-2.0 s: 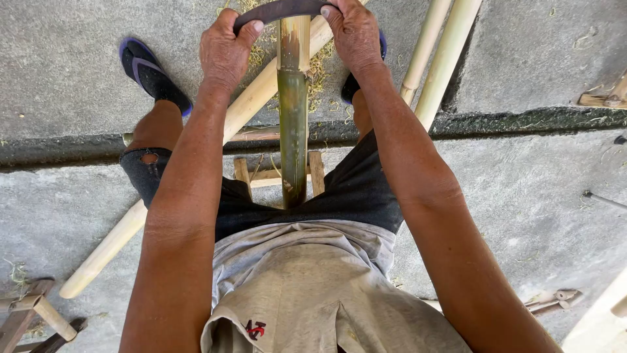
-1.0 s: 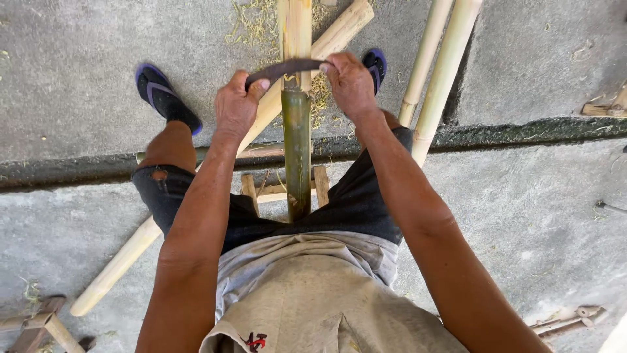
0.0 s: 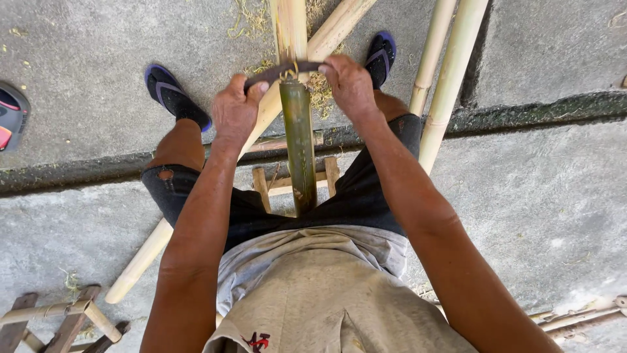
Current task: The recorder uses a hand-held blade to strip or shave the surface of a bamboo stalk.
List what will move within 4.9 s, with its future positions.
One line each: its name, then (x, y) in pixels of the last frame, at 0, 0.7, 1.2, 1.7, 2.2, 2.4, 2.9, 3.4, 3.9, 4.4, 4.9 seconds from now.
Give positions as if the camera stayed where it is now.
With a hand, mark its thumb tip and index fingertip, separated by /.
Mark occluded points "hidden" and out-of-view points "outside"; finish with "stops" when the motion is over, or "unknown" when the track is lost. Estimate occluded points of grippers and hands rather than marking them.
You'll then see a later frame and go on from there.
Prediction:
curved metal blade: (286, 70) (281, 58) (280, 51) (285, 76) (287, 75) (284, 63) (288, 71) (289, 74) (285, 39) (290, 80) (290, 59)
left hand: (266, 86)/(251, 89) (262, 75)/(249, 83) (259, 67)/(247, 76) (266, 91)/(250, 98) (267, 91)/(253, 98) (263, 78)/(251, 87) (269, 85)/(258, 91) (268, 88)/(257, 93) (265, 55)/(254, 61) (270, 91)/(257, 95) (268, 72)/(259, 80)
right hand: (325, 65)/(328, 68) (320, 53)/(323, 53) (320, 46)/(322, 47) (320, 74)/(322, 70) (323, 66)/(324, 71) (322, 59)/(322, 64) (326, 69)/(330, 66) (328, 67)/(330, 68) (322, 33)/(328, 32) (324, 80)/(330, 80) (331, 56)/(332, 60)

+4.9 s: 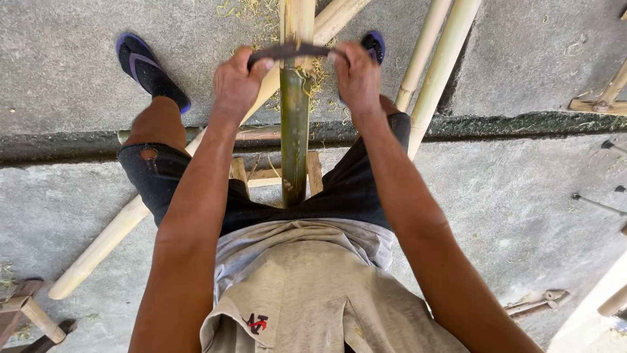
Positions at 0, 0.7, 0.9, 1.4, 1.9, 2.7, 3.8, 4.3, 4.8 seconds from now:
curved metal blade: (293, 50) (289, 60) (288, 29) (288, 56) (287, 45) (288, 75) (293, 50) (291, 50) (288, 45)
left hand: (270, 60)/(259, 68) (266, 68)/(257, 73) (267, 43)/(251, 50) (266, 68)/(259, 74) (266, 56)/(258, 63) (268, 86)/(256, 88) (270, 59)/(259, 61) (273, 58)/(256, 65) (267, 57)/(257, 66)
right hand: (335, 51)/(335, 56) (332, 65)/(333, 65) (329, 27)/(331, 31) (334, 54)/(334, 60) (334, 42)/(334, 50) (327, 78)/(329, 81) (338, 50)/(334, 61) (328, 56)/(326, 63) (332, 44)/(331, 51)

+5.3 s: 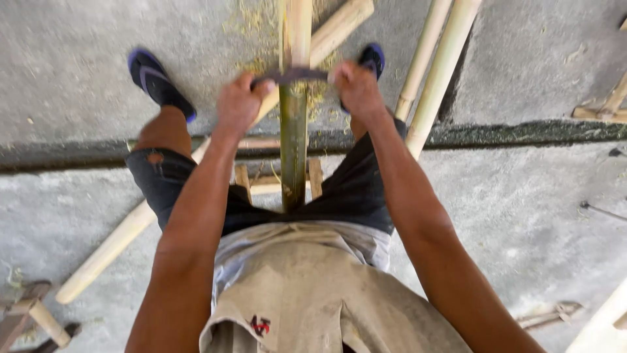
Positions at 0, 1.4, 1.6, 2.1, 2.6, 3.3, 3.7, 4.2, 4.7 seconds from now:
curved metal blade: (292, 76) (294, 54) (292, 75) (294, 54) (298, 60) (301, 23) (294, 42) (294, 59) (294, 72)
left hand: (271, 83)/(263, 89) (274, 64)/(268, 68) (273, 76)/(263, 75) (273, 61)/(264, 68) (277, 66)/(264, 72) (277, 32)/(263, 36) (272, 55)/(263, 62) (273, 68)/(266, 76) (276, 78)/(268, 80)
right hand: (337, 74)/(338, 74) (337, 59)/(339, 63) (333, 75)/(337, 78) (335, 53)/(336, 60) (348, 64)/(342, 69) (343, 29)/(343, 37) (335, 44)/(339, 49) (337, 55)/(338, 62) (336, 71)/(336, 77)

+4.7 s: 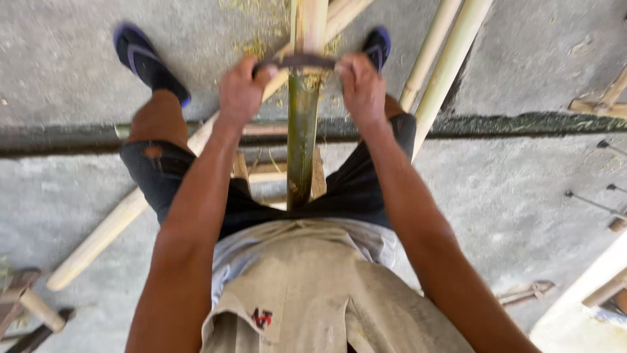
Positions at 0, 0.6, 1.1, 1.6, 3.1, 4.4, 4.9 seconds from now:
curved metal blade: (297, 61) (300, 69) (300, 67) (304, 54) (303, 48) (221, 107) (220, 112)
left hand: (277, 67)/(268, 69) (276, 66)/(268, 71) (277, 73)/(265, 83) (281, 67)/(270, 75) (277, 61)/(265, 65) (220, 138)/(229, 144) (221, 144)/(225, 151)
right hand: (343, 62)/(342, 68) (339, 70)/(343, 73) (344, 65)/(346, 67) (349, 52)/(349, 57) (348, 52)/(349, 58) (320, 60)/(320, 57) (299, 86)/(323, 47)

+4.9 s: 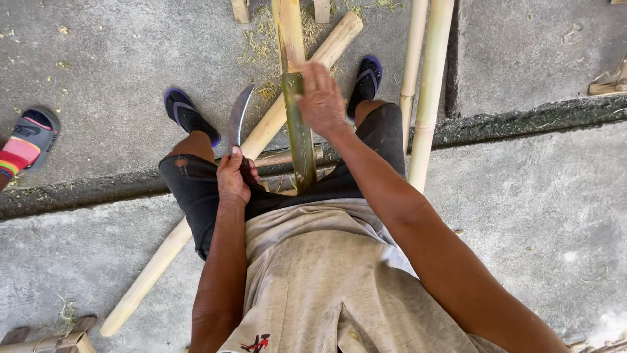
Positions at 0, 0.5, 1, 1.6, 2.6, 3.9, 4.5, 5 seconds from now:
curved metal blade: (236, 122) (236, 121) (240, 123) (250, 100) (224, 29) (301, 25) (304, 64) (307, 28)
partly shaved green bamboo stalk: (294, 94) (294, 94) (305, 82) (308, 77) (303, 81) (312, 99) stops
left hand: (236, 147)/(241, 155) (239, 146)/(245, 153) (243, 140)/(248, 146) (251, 120)/(255, 129) (222, 58)/(232, 71) (287, 35)/(276, 47) (289, 75)/(279, 81) (290, 39)/(282, 51)
right hand: (297, 97)/(311, 63) (324, 36)/(347, 27) (295, 139)/(317, 123) (296, 130)/(304, 111) (295, 130)/(319, 116) (331, 18)/(335, 19) (334, 62)/(338, 64) (340, 27)/(343, 31)

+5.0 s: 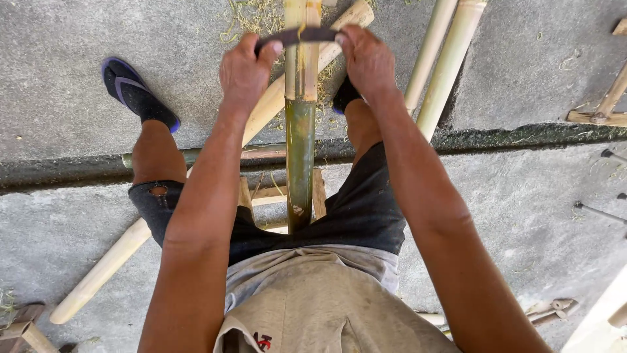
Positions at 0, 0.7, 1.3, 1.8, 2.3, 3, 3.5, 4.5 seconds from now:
curved metal blade: (299, 34) (294, 62) (296, 52) (259, 44) (298, 91) (295, 75) (288, 43) (298, 75)
left hand: (277, 47)/(266, 59) (273, 71)/(260, 79) (271, 60)/(260, 73) (269, 41)/(261, 48) (279, 96)/(263, 100) (274, 84)/(261, 92) (273, 56)/(261, 66) (278, 83)/(263, 91)
right hand: (340, 38)/(342, 40) (333, 64)/(336, 60) (337, 54)/(343, 53) (342, 37)/(345, 47) (332, 94)/(336, 87) (334, 74)/(336, 72) (336, 45)/(340, 45) (335, 82)/(336, 78)

